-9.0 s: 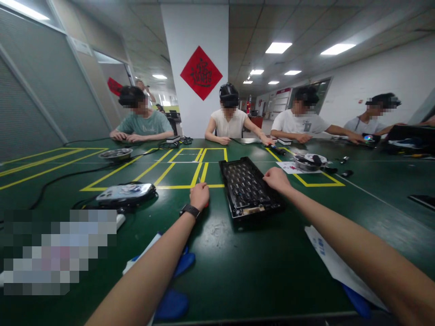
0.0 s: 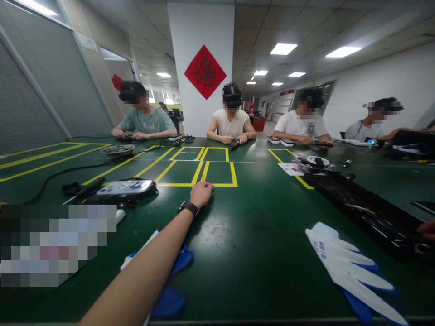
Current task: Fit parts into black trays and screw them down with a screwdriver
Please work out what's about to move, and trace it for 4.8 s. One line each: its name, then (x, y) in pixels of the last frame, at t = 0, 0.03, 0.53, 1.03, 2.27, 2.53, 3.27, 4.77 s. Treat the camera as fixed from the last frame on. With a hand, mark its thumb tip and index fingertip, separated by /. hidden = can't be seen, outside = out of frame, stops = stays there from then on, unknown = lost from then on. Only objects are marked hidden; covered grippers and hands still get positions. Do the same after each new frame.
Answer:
black plastic tray: hidden hidden hidden (280, 204) (237, 201) stops
red-handled screwdriver: (206, 205) (206, 205) (204, 204) (205, 204) (265, 190) (264, 193) (273, 200) (274, 181)
small tan circuit board: (358, 208) (358, 208) (358, 208) (358, 208) (358, 208) (358, 208) (358, 208) (236, 199)
left hand: (211, 186)/(213, 189) (212, 186)/(213, 189) (208, 189)/(212, 186) (207, 188)/(211, 187) (221, 191)/(213, 175) (215, 189)/(213, 179) (213, 189)/(213, 179) (245, 201)/(241, 203)

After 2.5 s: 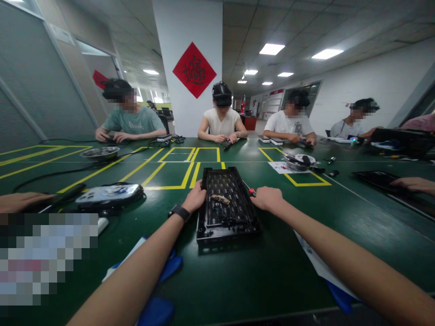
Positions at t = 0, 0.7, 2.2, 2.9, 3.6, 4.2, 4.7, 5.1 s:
red-handled screwdriver: (253, 193) (262, 201) (260, 182) (270, 188) (267, 213) (257, 203) stops
small tan circuit board: (220, 199) (220, 199) (224, 201) (225, 198) (226, 199) (225, 198) (226, 191) (228, 186)
left hand: (205, 191)/(204, 181) (204, 191)/(203, 180) (235, 202)/(231, 205) (233, 202)/(232, 201) (222, 200)/(232, 199) (216, 199)/(220, 198) (220, 195)/(224, 189) (206, 177)/(202, 177)
right hand: (251, 197)/(259, 200) (256, 190)/(261, 191) (256, 200)/(243, 200) (256, 194)/(243, 188) (258, 192)/(258, 188) (262, 189)/(260, 188) (235, 189)/(232, 180) (233, 187)/(234, 189)

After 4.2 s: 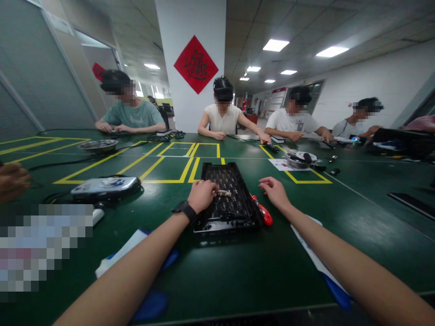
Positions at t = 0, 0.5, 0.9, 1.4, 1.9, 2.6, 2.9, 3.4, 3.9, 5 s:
small tan circuit board: (224, 193) (225, 186) (227, 181) (222, 214) (219, 218) stops
left hand: (215, 194)/(219, 193) (219, 189)/(223, 184) (205, 172)/(201, 171) (207, 181)/(202, 187) stops
right hand: (262, 185)/(260, 184) (234, 183)/(231, 174) (232, 181)/(233, 184) (229, 213)/(229, 213) (228, 219)/(228, 218) stops

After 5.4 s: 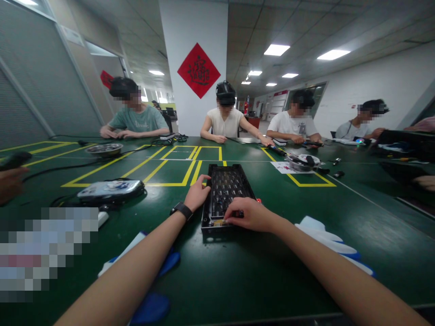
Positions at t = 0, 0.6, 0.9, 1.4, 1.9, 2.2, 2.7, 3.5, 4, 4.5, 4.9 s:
left hand: (207, 188)/(210, 183) (210, 184)/(208, 182) (210, 180)/(207, 183) (206, 180)/(205, 183) (210, 184)/(205, 190) stops

